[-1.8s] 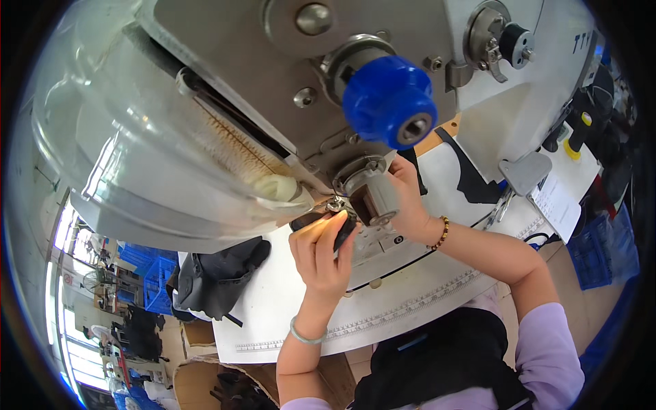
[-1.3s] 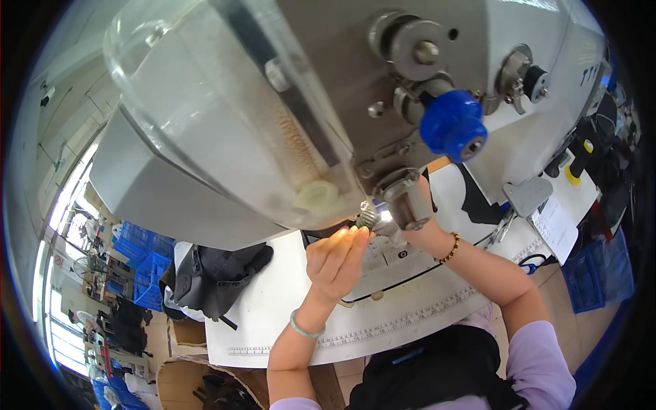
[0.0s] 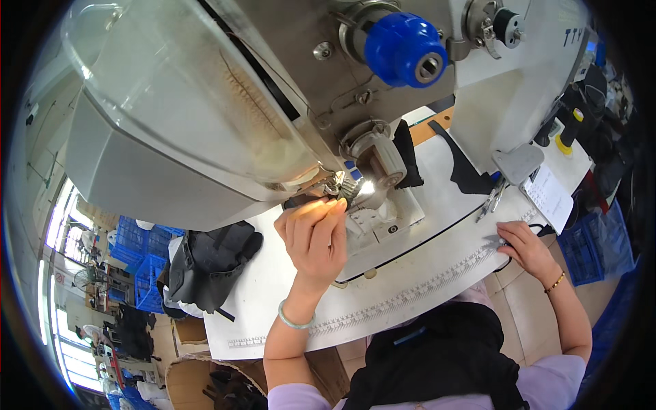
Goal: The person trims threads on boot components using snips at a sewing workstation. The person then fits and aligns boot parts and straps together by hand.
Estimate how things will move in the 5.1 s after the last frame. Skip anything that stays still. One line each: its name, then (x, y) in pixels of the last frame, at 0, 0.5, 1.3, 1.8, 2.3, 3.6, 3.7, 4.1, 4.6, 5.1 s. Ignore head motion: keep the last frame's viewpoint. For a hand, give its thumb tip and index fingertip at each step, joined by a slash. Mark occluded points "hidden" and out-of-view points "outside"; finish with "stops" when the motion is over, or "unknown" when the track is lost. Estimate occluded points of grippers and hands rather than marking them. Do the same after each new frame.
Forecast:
brown leather boot upper with black panels: (305, 201) (305, 200) (306, 199) (303, 202) (309, 200) (323, 195) (323, 196) (322, 193) (321, 201) (318, 195)
blue-handled thread snips: (502, 243) (419, 218) (384, 211) (379, 217) (373, 203) (371, 212) (370, 213) (365, 214) (354, 206) (343, 208)
left hand: (341, 212)/(343, 204) (337, 203)/(336, 199) (343, 210)/(340, 201) (338, 215)/(344, 204) (339, 212)/(344, 200) (329, 213)/(337, 203) (327, 213)/(335, 202) (332, 211)/(339, 202) (334, 211)/(338, 204) (331, 203)/(334, 200)
right hand: (501, 253)/(501, 233) (424, 231)/(416, 204) (382, 226)/(367, 201) (386, 228)/(374, 199) (385, 225)/(377, 196) (376, 228)/(366, 199) (377, 227)/(366, 199) (381, 233)/(368, 198) (368, 224)/(372, 200) (360, 219)/(377, 220)

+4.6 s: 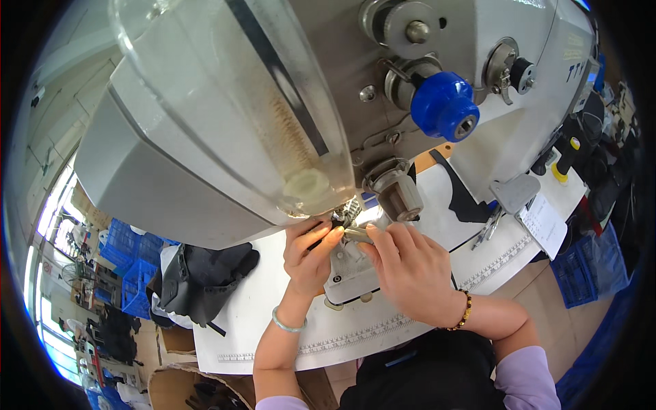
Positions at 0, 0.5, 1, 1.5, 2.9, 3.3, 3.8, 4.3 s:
brown leather boot upper with black panels: (323, 225) (320, 220) (322, 218) (322, 219) (241, 260) (248, 270) (246, 274) (245, 276)
blue-handled thread snips: (364, 236) (359, 233) (357, 229) (354, 233) (372, 226) (370, 224) (371, 226) (404, 230)
left hand: (334, 237)/(340, 230) (331, 228)/(335, 226) (329, 226)/(332, 224) (329, 233)/(331, 226) (326, 254)/(331, 233) (335, 261)/(342, 238) (337, 263)/(347, 236) (341, 256)/(345, 235)
right hand: (369, 251)/(374, 228) (361, 246)/(378, 248) (361, 239)/(377, 246) (369, 245)/(379, 235) (391, 239)/(390, 219) (391, 242)/(388, 227) (395, 242)/(372, 222) (410, 245)/(395, 220)

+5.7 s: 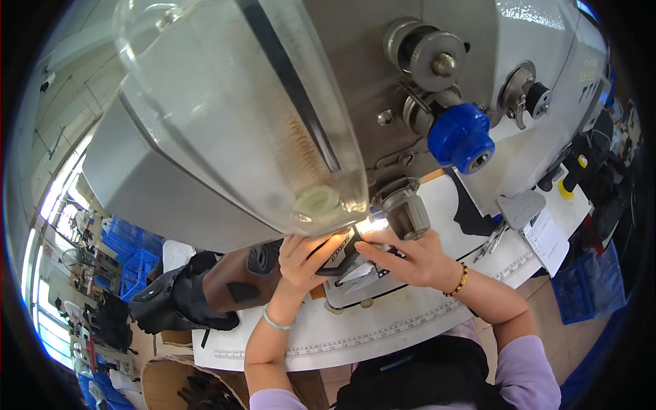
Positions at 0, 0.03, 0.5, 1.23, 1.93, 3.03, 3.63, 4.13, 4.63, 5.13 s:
brown leather boot upper with black panels: (251, 275) (251, 274) (248, 270) (249, 266) (248, 266) (255, 288) (297, 360) (309, 344) (309, 325) (308, 327)
blue-handled thread snips: (371, 270) (369, 271) (371, 269) (370, 270) (372, 273) (355, 254) (381, 255) (383, 267) (383, 274) (384, 280)
left hand: (344, 255)/(342, 234) (343, 254)/(342, 234) (340, 250)/(345, 237) (335, 241)/(333, 235) (336, 239)/(331, 232) (200, 319)/(196, 316) outside (330, 250)/(321, 221) (349, 245)/(336, 216) (328, 239)/(328, 210)
right hand: (381, 256)/(364, 245) (381, 256)/(363, 245) (379, 255)/(365, 243) (375, 255)/(361, 244) (373, 259)/(361, 241) (326, 250)/(315, 282) (361, 245)/(368, 286) (363, 260)/(359, 280) (381, 263)/(359, 251) (380, 260)/(364, 249)

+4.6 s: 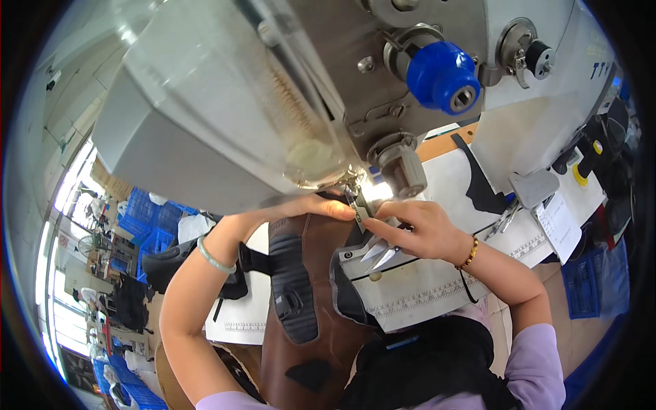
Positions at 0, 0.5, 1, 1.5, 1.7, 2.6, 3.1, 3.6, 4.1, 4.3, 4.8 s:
brown leather boot upper with black panels: (313, 297) (311, 299) (314, 294) (315, 292) (311, 294) (310, 290) (310, 289) (309, 290) (317, 297) (324, 290) (331, 289)
blue-handled thread snips: (390, 247) (390, 253) (384, 252) (393, 248) (393, 254) (383, 246) (380, 247) (375, 242) (373, 246) (379, 236) (370, 256)
left hand: (354, 215)/(344, 187) (335, 210)/(336, 181) (330, 192)/(337, 169) (340, 172)/(351, 159) (345, 193)/(348, 168) (332, 197)/(338, 170) (321, 204)/(329, 176) (325, 193)/(333, 166) (338, 199)/(341, 169) (342, 191)/(344, 163) (348, 177)/(348, 160)
right hand: (388, 236)/(365, 221) (387, 233)/(369, 219) (385, 231)/(367, 218) (392, 229)/(372, 215) (388, 231)/(374, 215) (386, 230)/(368, 212) (383, 230)/(362, 212) (383, 232)/(362, 209) (383, 238)/(357, 213) (388, 229)/(364, 203) (357, 271)/(358, 264)

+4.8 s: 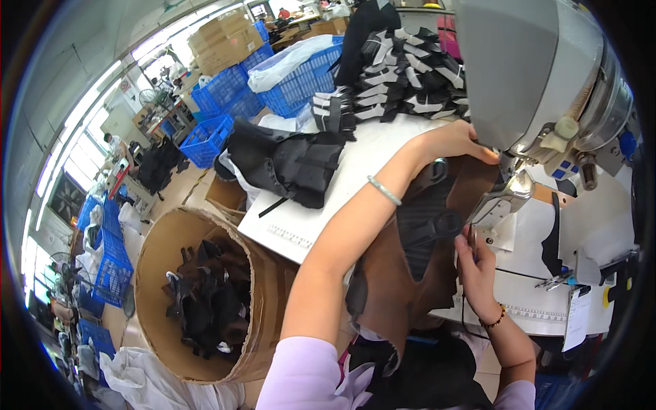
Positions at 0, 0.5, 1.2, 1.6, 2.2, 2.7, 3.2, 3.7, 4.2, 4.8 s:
brown leather boot upper with black panels: (420, 246) (451, 265) (455, 275) (461, 270) (455, 265) (454, 268) (453, 267) (457, 271) (487, 274) (493, 271)
blue-handled thread snips: (472, 236) (487, 232) (508, 227) (492, 241) (488, 236) (491, 236) (497, 230) (538, 297) (552, 299) (552, 299)
left hand: (495, 163)/(494, 152) (501, 162)/(497, 161) (493, 185)/(489, 171) (483, 188)/(482, 174) (485, 183)/(484, 185) (460, 172)/(467, 163) (458, 164)/(462, 150) (474, 177)/(478, 166) (483, 177)/(483, 173) (487, 190)/(489, 187)
right hand: (456, 242)/(455, 238) (497, 245)/(490, 243) (490, 216)/(488, 222) (476, 227)/(485, 223) (470, 231)/(483, 215) (475, 230)/(478, 226) (479, 225)/(482, 220) (529, 305)/(539, 296) (592, 266)/(587, 264) (517, 242)/(509, 246)

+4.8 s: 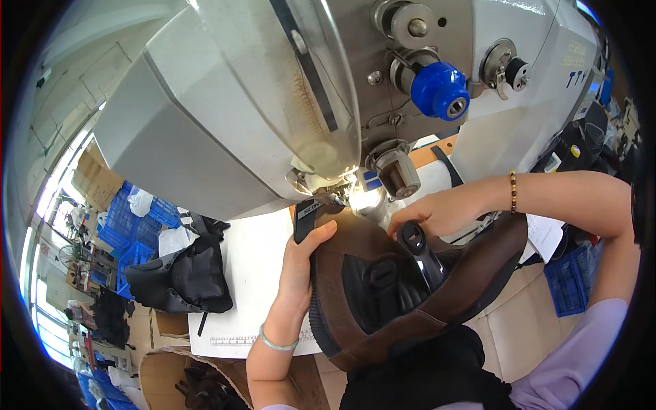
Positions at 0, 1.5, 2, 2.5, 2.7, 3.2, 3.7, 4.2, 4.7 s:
brown leather boot upper with black panels: (395, 287) (396, 270) (391, 274) (363, 279) (357, 279) (350, 283) (349, 283) (351, 281) (363, 278)
left hand: (335, 226)/(340, 216) (323, 216)/(327, 215) (314, 214)/(325, 215) (401, 313)/(308, 258) (392, 284)/(305, 239) (325, 315)/(297, 291) (313, 305)/(283, 279) (304, 282)/(273, 261) (305, 275)/(275, 246)
right hand: (405, 243)/(402, 248) (392, 230)/(408, 225) (382, 230)/(398, 236) (369, 241)/(378, 251) (367, 242)/(375, 252) (365, 244)/(371, 253) (361, 248)/(372, 250) (355, 238)/(362, 239) (362, 237)/(375, 233)

